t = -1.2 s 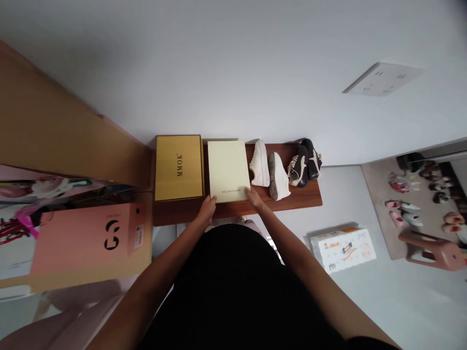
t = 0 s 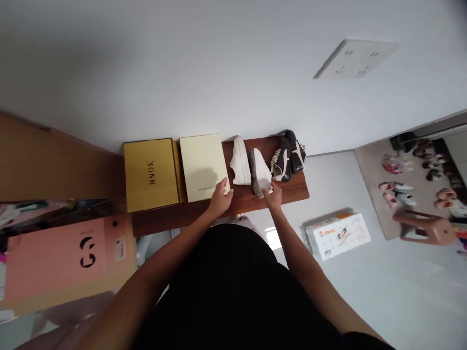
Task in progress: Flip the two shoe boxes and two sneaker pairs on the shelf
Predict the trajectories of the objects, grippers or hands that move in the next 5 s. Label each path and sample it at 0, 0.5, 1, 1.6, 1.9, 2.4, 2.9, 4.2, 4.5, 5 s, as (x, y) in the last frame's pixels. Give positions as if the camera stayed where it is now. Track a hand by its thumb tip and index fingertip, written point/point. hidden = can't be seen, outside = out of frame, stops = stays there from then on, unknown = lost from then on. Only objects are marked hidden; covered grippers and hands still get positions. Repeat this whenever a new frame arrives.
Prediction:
white sneaker: (260, 173) (261, 171) (262, 163) (257, 157) stops
black sneaker with cream stripe: (282, 161) (282, 161) (282, 161) (282, 161) (282, 161) (282, 161) (281, 158) (275, 152) (275, 157) (275, 157)
left hand: (233, 191)/(227, 178) (250, 185)/(243, 177) (253, 181)/(249, 174) (251, 175)/(250, 174) (247, 176)/(246, 175) (247, 175)/(245, 173) (285, 182)/(281, 173) (286, 166)/(286, 166) (257, 180)/(255, 188) (168, 213)/(169, 220)
right hand: (261, 189)/(269, 183) (262, 196)/(264, 190) (258, 188)/(262, 183) (254, 182)/(254, 178) (254, 182)/(254, 178) (253, 178)/(254, 175) (292, 169)/(297, 166) (296, 165)/(294, 163) (278, 174)/(276, 173) (217, 213)/(217, 211)

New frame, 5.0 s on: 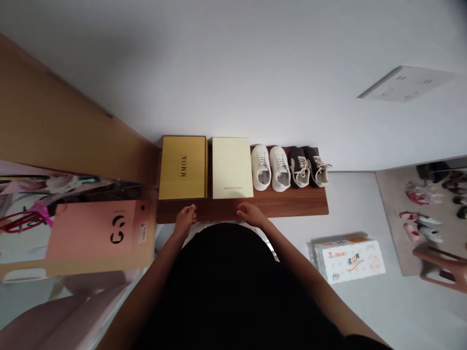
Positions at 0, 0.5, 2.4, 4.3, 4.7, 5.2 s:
yellow MMOK shoe box: (183, 167) (177, 170) (187, 169) (193, 165) stops
white sneaker: (279, 168) (279, 168) (279, 168) (284, 182) (285, 177) (285, 177)
left hand: (193, 205)/(193, 212) (166, 195)/(168, 193) (195, 208)/(201, 201) (262, 181)/(258, 173) (306, 186)/(306, 182) (303, 177)/(303, 180)
right hand: (238, 213)/(238, 211) (239, 189)/(244, 187) (229, 207)/(228, 209) (288, 192)/(283, 198) (314, 182)/(317, 180) (329, 176)/(331, 181)

